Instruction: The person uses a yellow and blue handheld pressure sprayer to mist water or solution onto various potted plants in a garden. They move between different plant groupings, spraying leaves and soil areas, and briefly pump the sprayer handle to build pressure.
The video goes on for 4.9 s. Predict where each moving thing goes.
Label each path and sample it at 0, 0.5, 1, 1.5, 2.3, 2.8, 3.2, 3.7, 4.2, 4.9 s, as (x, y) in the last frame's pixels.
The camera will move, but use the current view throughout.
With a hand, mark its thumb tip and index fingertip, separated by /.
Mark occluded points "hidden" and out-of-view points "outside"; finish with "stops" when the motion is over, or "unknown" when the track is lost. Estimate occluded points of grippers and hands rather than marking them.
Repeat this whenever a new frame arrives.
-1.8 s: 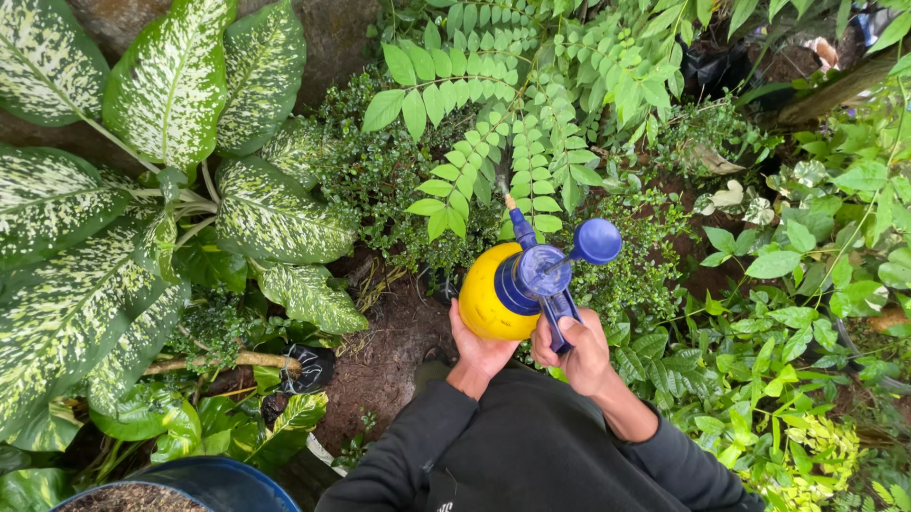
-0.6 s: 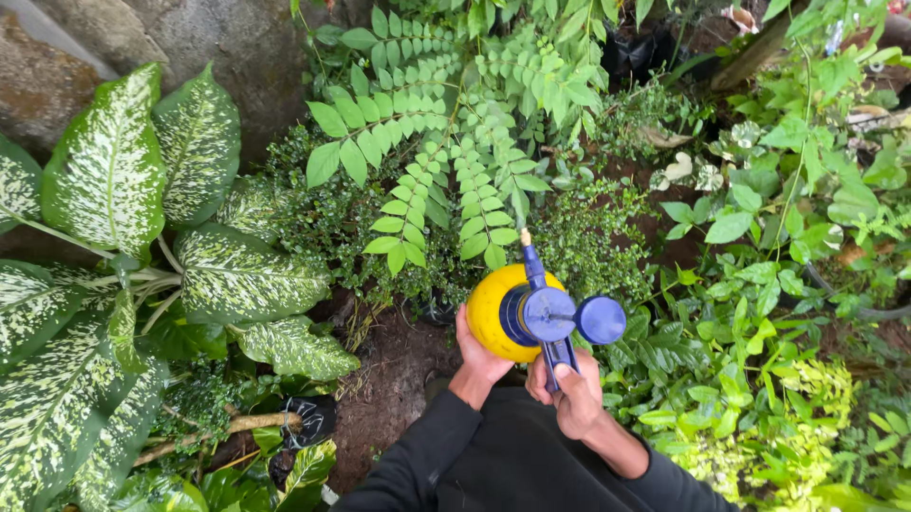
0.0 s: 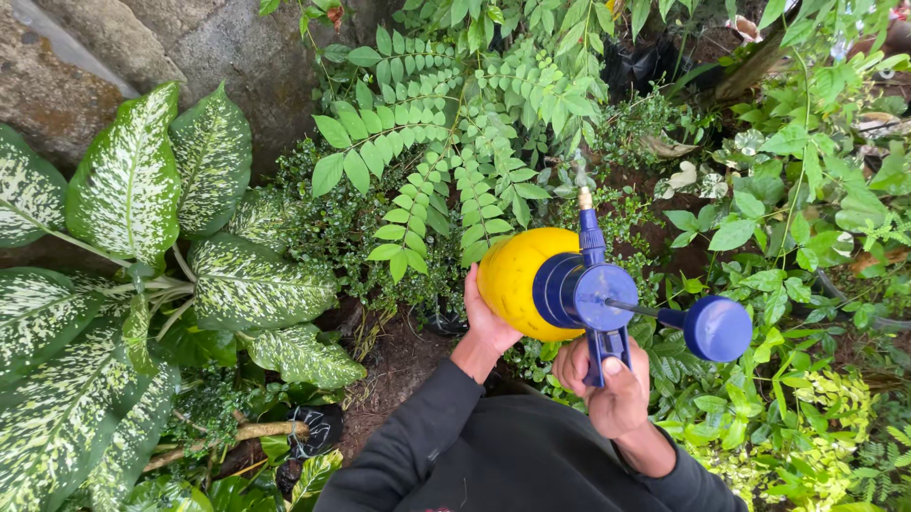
yellow and blue pressure sprayer: (564, 290) (541, 283) (523, 307) (489, 326) (525, 319) (541, 326) (538, 330) (526, 332) (496, 333) (468, 344)
left hand: (475, 264)/(523, 249) (472, 282)/(523, 262) (477, 328)/(518, 309) (462, 329)/(494, 311) (475, 335)/(516, 318) (485, 333)/(533, 324) (489, 326)/(527, 316) (480, 334)/(516, 317) (463, 338)/(491, 319) (442, 360)/(473, 337)
right hand: (616, 364)/(582, 375) (591, 338)/(567, 359) (548, 332)/(536, 363) (510, 366)/(516, 394) (553, 353)/(541, 380) (566, 358)/(546, 376) (559, 369)/(541, 391) (550, 374)/(541, 405) (512, 365)/(513, 394) (481, 371)/(487, 399)

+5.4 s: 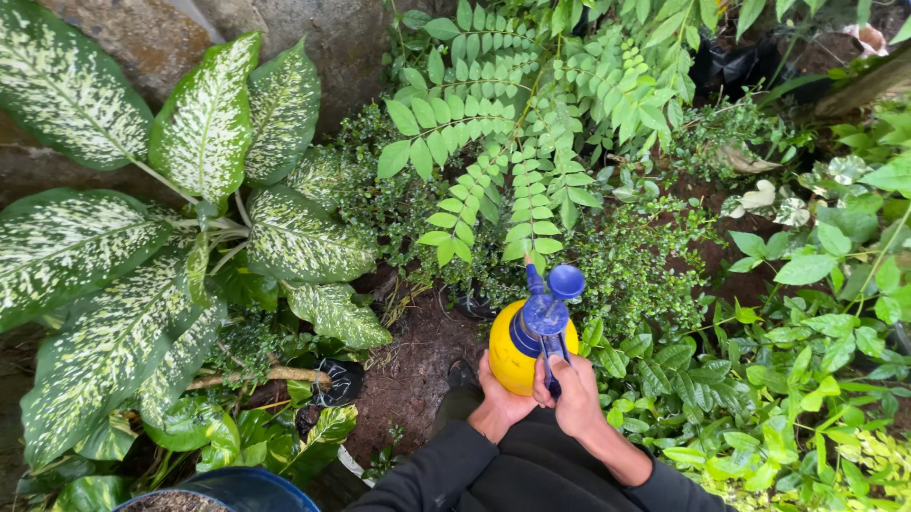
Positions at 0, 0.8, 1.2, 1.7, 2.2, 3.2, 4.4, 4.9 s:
yellow and blue pressure sprayer: (534, 334) (547, 338) (538, 326) (527, 317) (515, 323) (570, 317) (581, 344) (649, 290)
left hand: (486, 351)/(529, 337) (494, 345)/(537, 334) (484, 336)/(526, 321) (474, 331)/(514, 309) (464, 332)/(499, 306) (493, 322)/(536, 308) (519, 328)/(567, 326) (541, 246)/(599, 243)
right hand: (555, 359)/(541, 377) (572, 373)/(554, 392) (569, 361)/(554, 382) (558, 353)/(545, 376) (543, 364)/(537, 391) (619, 356)/(596, 375) (613, 395)/(585, 407) (728, 391)/(662, 389)

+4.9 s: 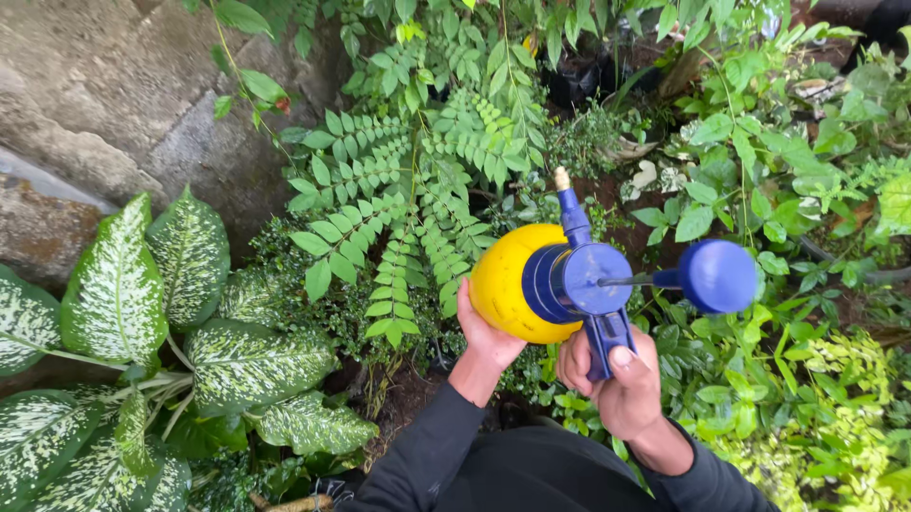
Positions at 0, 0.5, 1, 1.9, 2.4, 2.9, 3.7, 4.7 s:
yellow and blue pressure sprayer: (555, 284) (544, 266) (509, 248) (474, 245) (488, 248) (462, 261) (479, 253) (480, 263)
left hand: (464, 278)/(513, 256) (423, 230)/(476, 201) (407, 225)/(466, 198) (401, 238)/(455, 211) (405, 234)/(460, 210) (390, 246)/(443, 214) (396, 232)/(450, 206) (401, 242)/(456, 217)
right hand: (622, 351)/(585, 369) (639, 393)/(585, 393) (590, 365)/(546, 374) (527, 317)/(501, 332) (537, 330)/(508, 341) (519, 328)/(493, 316) (526, 338)/(502, 348) (526, 356)/(498, 350)

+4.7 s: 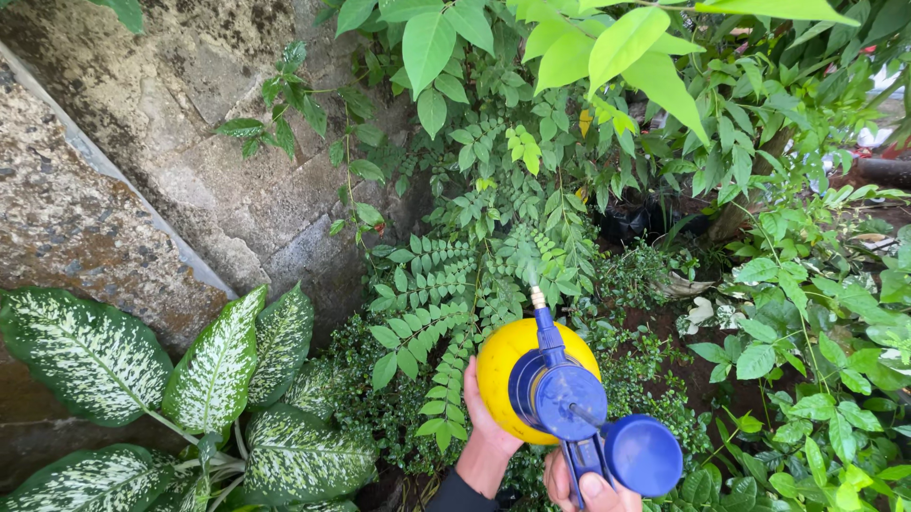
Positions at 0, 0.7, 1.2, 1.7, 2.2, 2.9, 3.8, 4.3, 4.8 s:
yellow and blue pressure sprayer: (547, 387) (556, 394) (568, 392) (572, 397) (551, 401) (522, 416) (581, 421) (587, 416) (590, 420)
left hand: (474, 359)/(524, 341) (504, 391)/(545, 368) (512, 387)/(557, 370) (516, 389)/(561, 375) (499, 393)/(543, 376) (472, 414)/(513, 390) (522, 415)/(567, 395) (526, 412)/(572, 392) (531, 415)/(578, 399)
right hand: (594, 486)/(563, 478) (588, 453)/(567, 477) (598, 456)/(575, 471) (599, 461)/(574, 478) (582, 470)/(565, 492) (559, 481)/(545, 506) (621, 491)/(593, 507) (622, 485)/(595, 503) (627, 482)/(600, 505)

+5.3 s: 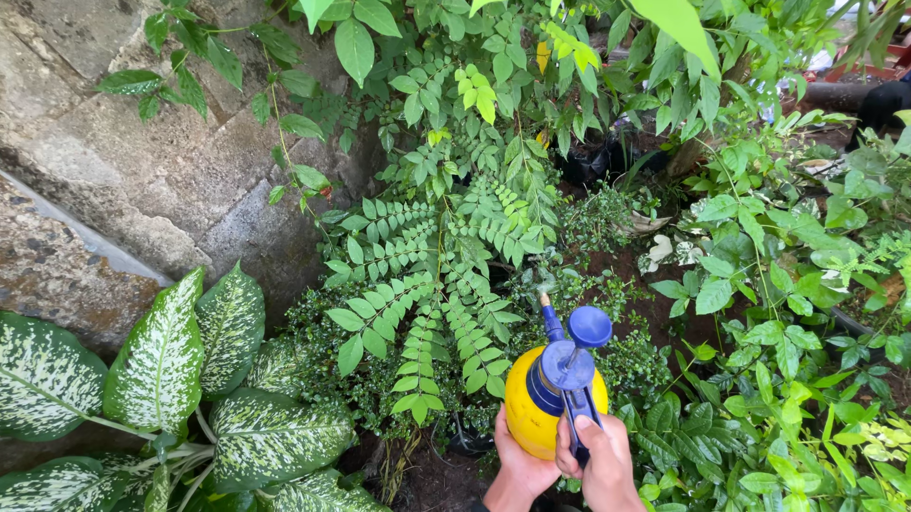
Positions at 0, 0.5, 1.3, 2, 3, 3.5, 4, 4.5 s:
yellow and blue pressure sprayer: (555, 390) (565, 400) (606, 426) (622, 466) (642, 442) (653, 452) (625, 439) (614, 437)
left hand: (506, 405)/(548, 387) (512, 419)/(560, 401) (550, 441)/(615, 438) (567, 499)/(620, 501) (581, 460)/(635, 470) (589, 456)/(647, 475) (571, 450)/(622, 452) (563, 452)/(602, 456)
right hand: (584, 419)/(566, 443) (592, 423)/(573, 444) (637, 445)/(618, 465) (654, 465)/(635, 485) (672, 459)/(651, 475) (681, 466)/(659, 482) (649, 447)/(631, 471) (635, 444)/(620, 470)

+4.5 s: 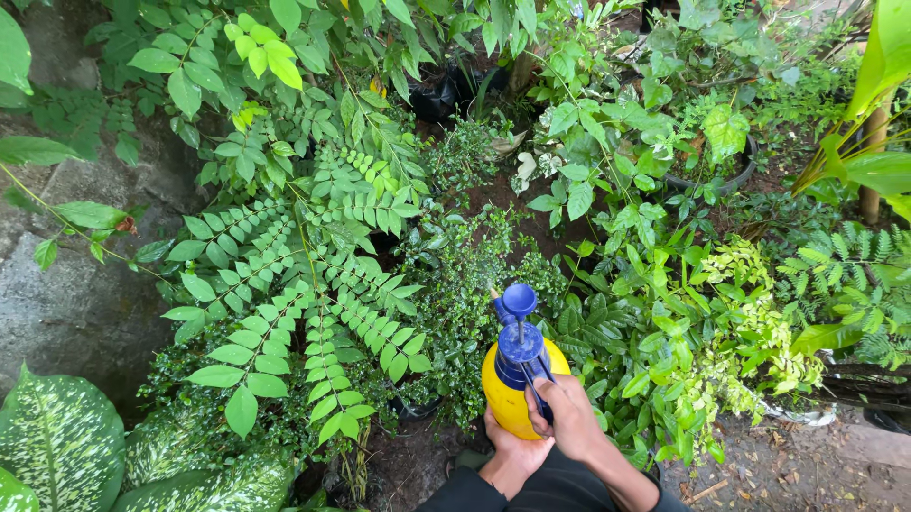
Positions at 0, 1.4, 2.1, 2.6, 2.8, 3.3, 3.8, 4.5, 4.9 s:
yellow and blue pressure sprayer: (525, 373) (518, 370) (514, 372) (517, 372) (521, 371) (512, 371) (477, 369) (457, 355) (458, 335)
left hand: (489, 399)/(523, 390) (485, 401)/(514, 386) (483, 400)/(508, 380) (484, 404)/(510, 389) (489, 403)/(515, 392) (479, 400)/(510, 381) (437, 369)/(465, 347) (410, 352)/(444, 327) (403, 326)/(438, 299)
right hand: (541, 379)/(536, 408) (532, 382)/(528, 409) (525, 386)/(523, 415) (529, 384)/(524, 413) (531, 382)/(525, 408) (523, 392)/(519, 422) (508, 423)/(512, 448) (498, 425)/(498, 443) (505, 395)/(492, 409)

